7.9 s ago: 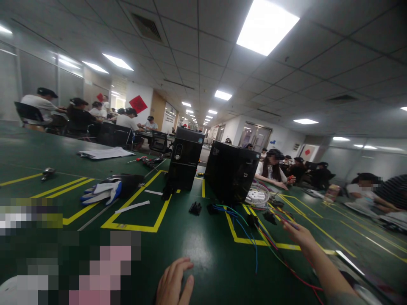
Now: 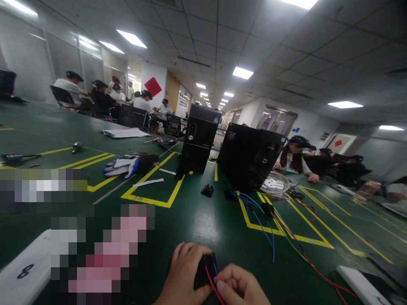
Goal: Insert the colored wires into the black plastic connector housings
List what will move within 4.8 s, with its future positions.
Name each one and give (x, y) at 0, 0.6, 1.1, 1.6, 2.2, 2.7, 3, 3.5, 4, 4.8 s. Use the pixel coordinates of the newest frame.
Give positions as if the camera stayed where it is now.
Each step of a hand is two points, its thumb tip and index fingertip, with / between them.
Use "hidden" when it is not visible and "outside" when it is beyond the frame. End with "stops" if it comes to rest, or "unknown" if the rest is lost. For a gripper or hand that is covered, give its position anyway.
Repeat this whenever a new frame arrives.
blue wire: (216, 270) (216, 270) (222, 271) (218, 277) (216, 272) (221, 269) (217, 274) (220, 270) (221, 271) (234, 254)
red wire: (215, 288) (215, 289) (216, 291) (215, 291) (215, 292) (215, 291) (216, 292) (217, 294) (219, 296) (220, 299)
left hand: (209, 284)/(214, 260) (208, 286)/(214, 261) (208, 287)/(214, 262) (211, 287)/(215, 260) (208, 285)/(214, 252) stops
right hand: (218, 282)/(219, 287) (220, 281)/(220, 287) (228, 274)/(223, 271) (220, 286)/(218, 296) (221, 281)/(216, 288) (226, 276)/(218, 279) (222, 282)/(215, 287) (226, 271)/(220, 283) (228, 275)/(221, 284) (243, 262)/(238, 266)

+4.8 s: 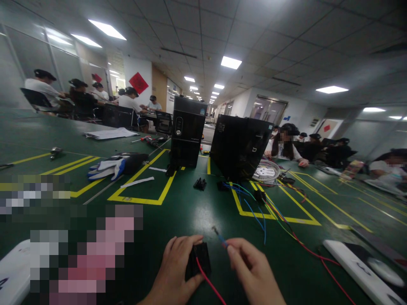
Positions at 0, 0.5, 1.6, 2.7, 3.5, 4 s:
blue wire: (223, 241) (261, 208) (249, 195) (242, 191) stops
red wire: (211, 284) (210, 280) (200, 269) (199, 267) stops
right hand: (231, 248)/(227, 252) (257, 194)/(260, 187) (206, 179)/(208, 178) (204, 181)/(209, 179) (208, 179)/(209, 176) (205, 181)/(207, 178)

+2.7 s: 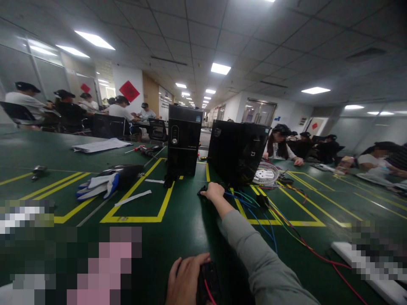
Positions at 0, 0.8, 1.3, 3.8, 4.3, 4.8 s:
red wire: (209, 293) (209, 290) (209, 291) hidden (217, 289) (223, 242)

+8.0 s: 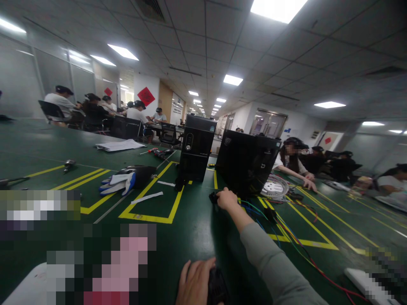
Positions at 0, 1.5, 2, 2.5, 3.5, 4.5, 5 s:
black connector housing: (217, 286) (201, 203) stops
black connector housing with blue wires: hidden hidden (239, 195) (265, 174) (217, 296) stops
green wire: hidden hidden hidden (273, 198) (231, 298) stops
right hand: (215, 198)/(217, 194) (207, 200)/(206, 191) (239, 198)/(242, 197) (276, 177)/(274, 175) outside (239, 303)/outside (242, 299)/outside

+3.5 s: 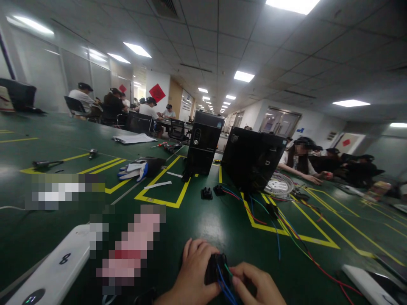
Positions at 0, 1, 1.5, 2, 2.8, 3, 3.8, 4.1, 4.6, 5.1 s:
green wire: (228, 269) (228, 270) (230, 269) (229, 273) (233, 263) (290, 244) (256, 200) stops
left hand: (220, 285)/(221, 260) (218, 281)/(222, 261) (218, 279)/(221, 259) (219, 279)/(222, 258) (217, 280)/(221, 258) (216, 281)/(221, 259) (217, 273)/(220, 255) (218, 268)/(220, 255) (220, 269)/(220, 254) (224, 281)/(220, 255)
right hand: (231, 278)/(226, 279) (234, 272)/(233, 291) (237, 271)/(234, 283) (235, 279)/(232, 291) (244, 272)/(237, 274) (286, 255)/(283, 245) (224, 186)/(225, 184) (221, 186)/(222, 184) (219, 188)/(220, 185) (218, 187)/(220, 185)

